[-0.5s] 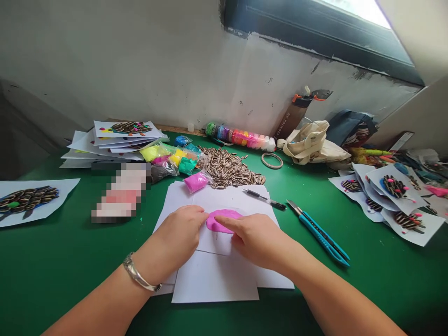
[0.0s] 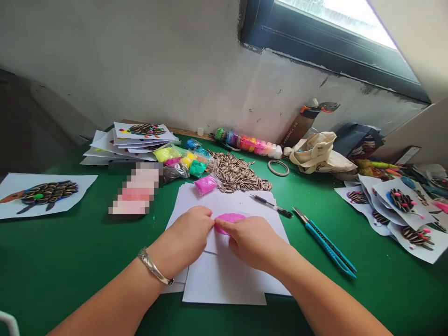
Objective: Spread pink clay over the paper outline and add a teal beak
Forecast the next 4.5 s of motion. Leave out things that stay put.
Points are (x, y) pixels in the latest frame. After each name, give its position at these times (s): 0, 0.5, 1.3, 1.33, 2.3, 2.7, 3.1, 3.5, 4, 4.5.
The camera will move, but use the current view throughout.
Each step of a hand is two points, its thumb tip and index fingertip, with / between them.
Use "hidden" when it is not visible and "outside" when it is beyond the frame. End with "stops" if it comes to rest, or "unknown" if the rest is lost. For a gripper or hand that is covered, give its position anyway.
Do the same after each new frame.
right hand: (235, 235)/(218, 229) (236, 234)/(220, 226) (233, 237)/(216, 228) (232, 237)/(216, 228) (243, 241)/(220, 226) (251, 237)/(227, 225) (247, 234)/(228, 228) (247, 233)/(227, 222) (261, 235)/(234, 220) (261, 237)/(233, 221)

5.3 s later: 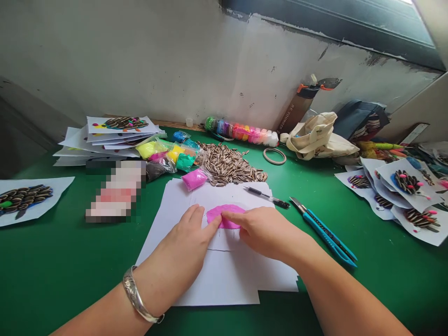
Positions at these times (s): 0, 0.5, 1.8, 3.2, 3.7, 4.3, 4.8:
sunflower seed: hidden hidden hidden hidden (252, 204) (241, 204) (239, 201)
left hand: (191, 237)/(222, 218) (188, 236)/(218, 220) (187, 236)/(217, 219) (186, 236)/(218, 220) (198, 232)/(220, 216) (238, 253)/(244, 222) (239, 255)/(242, 220)
right hand: (246, 227)/(223, 217) (258, 230)/(232, 215) (256, 230)/(234, 217) (257, 220)/(237, 209) (257, 205)/(246, 200) (246, 205)/(238, 205) (246, 202)/(240, 205)

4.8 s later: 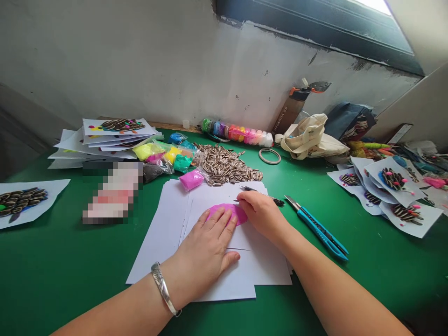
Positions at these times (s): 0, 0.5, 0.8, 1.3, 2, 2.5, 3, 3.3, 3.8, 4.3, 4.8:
sunflower seed: (236, 201) (234, 204) (234, 203) (233, 203) (229, 203) (225, 204) (219, 203) (217, 206) (220, 205) stops
right hand: (243, 201)/(237, 204) (241, 203)/(236, 208) (242, 204)/(236, 208) (240, 203)/(234, 208) (235, 201)/(229, 208) (231, 201)/(225, 207) (227, 200)/(221, 208) (225, 200)/(219, 208) (219, 200)/(215, 210) (229, 201)/(223, 207) (229, 202)/(223, 207)

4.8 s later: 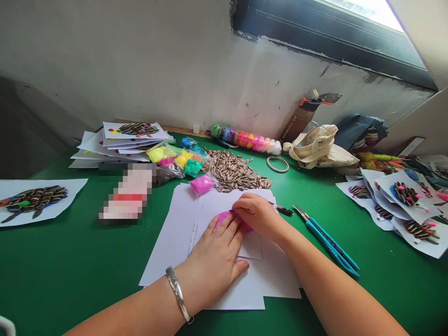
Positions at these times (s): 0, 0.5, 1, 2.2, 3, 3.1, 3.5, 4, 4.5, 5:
sunflower seed: (231, 211) (235, 210) (238, 210) (245, 211) (251, 215) (252, 214) (256, 212) (265, 232) (266, 231) hidden
right hand: (239, 208)/(232, 213) (241, 207)/(236, 213) (247, 208)/(240, 213) (255, 211)/(248, 215) (261, 217)/(258, 220) (261, 217)/(259, 220) (265, 215)/(252, 210) (273, 239)/(249, 214) (272, 236)/(249, 213) (270, 236)/(247, 217)

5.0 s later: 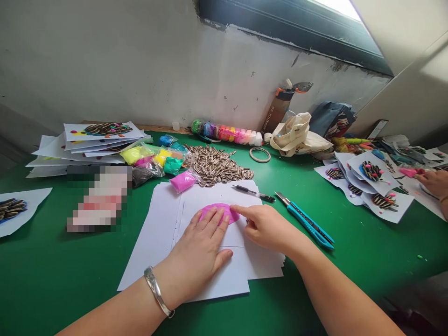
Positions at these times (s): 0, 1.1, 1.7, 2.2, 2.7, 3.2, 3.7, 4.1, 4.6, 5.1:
sunflower seed: hidden (244, 213) (246, 205) (240, 208) (236, 207) (236, 207) (238, 214) stops
right hand: (253, 225)/(230, 209) (249, 216)/(238, 214) (249, 207)/(242, 201) (246, 209)/(241, 213) (242, 208)/(238, 213) (242, 209)/(239, 215) (246, 215)/(243, 221) stops

